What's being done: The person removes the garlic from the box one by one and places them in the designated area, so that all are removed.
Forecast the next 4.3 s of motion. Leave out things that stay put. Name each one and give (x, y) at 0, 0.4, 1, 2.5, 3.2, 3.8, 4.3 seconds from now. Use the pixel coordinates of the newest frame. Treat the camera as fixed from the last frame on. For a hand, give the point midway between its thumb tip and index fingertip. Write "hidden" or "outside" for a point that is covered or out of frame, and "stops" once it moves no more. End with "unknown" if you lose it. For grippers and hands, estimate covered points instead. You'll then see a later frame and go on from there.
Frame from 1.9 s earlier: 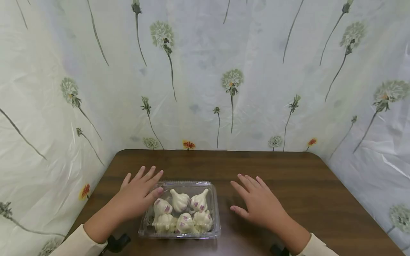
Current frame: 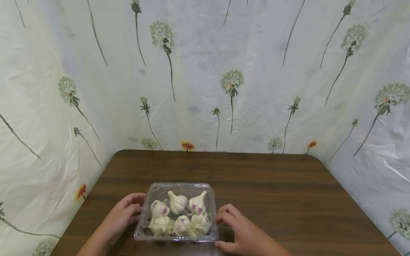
right hand: (222, 230) (224, 235) (223, 236) (223, 226) (222, 231) (223, 222) (223, 208)

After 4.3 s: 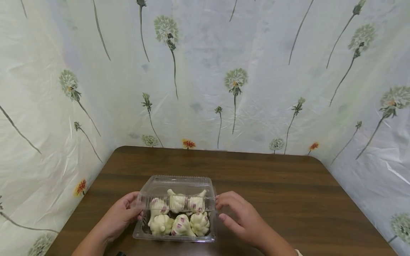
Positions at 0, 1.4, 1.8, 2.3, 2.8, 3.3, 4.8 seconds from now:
clear plastic clamshell box: (177, 208) (177, 201) (178, 200) (177, 199) (178, 202) stops
right hand: (225, 208) (224, 179) (222, 175) (221, 175) (221, 178) (221, 179) (221, 183)

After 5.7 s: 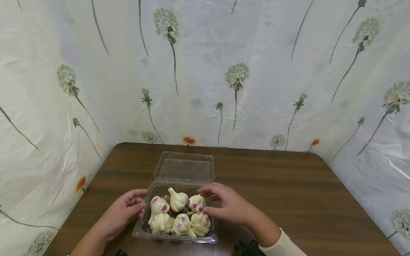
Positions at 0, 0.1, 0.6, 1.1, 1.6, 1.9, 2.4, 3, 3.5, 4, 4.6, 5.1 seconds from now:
white garlic bulb: (201, 223) (201, 223) (201, 223) (201, 223) (201, 223) (201, 223) (201, 224) (202, 223) (202, 222) (201, 220) (201, 218) (201, 212)
right hand: (208, 198) (207, 199) (203, 206) (201, 212) (201, 216) (201, 218) (202, 221) (203, 220) (203, 217) (203, 215) (203, 210) (205, 205)

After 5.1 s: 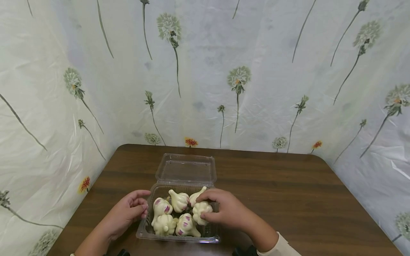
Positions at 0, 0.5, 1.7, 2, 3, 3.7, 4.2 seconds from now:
white garlic bulb: (202, 213) (204, 207) (217, 192) (222, 189) (234, 190) (244, 191) (250, 190)
right hand: (207, 206) (208, 200) (224, 185) (228, 182) (240, 182) (250, 182) (257, 180)

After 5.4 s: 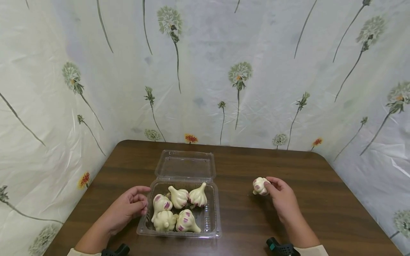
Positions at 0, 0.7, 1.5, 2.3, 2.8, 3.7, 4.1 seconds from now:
white garlic bulb: (261, 186) (267, 185) (266, 188) (266, 189) stops

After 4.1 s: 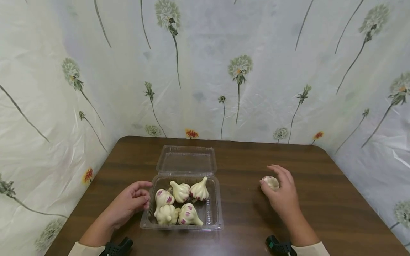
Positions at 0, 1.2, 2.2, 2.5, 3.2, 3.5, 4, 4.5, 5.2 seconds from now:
right hand: (269, 172) (248, 181) (230, 185) (226, 185) (214, 190) (209, 192) (203, 195) (198, 199) (196, 206)

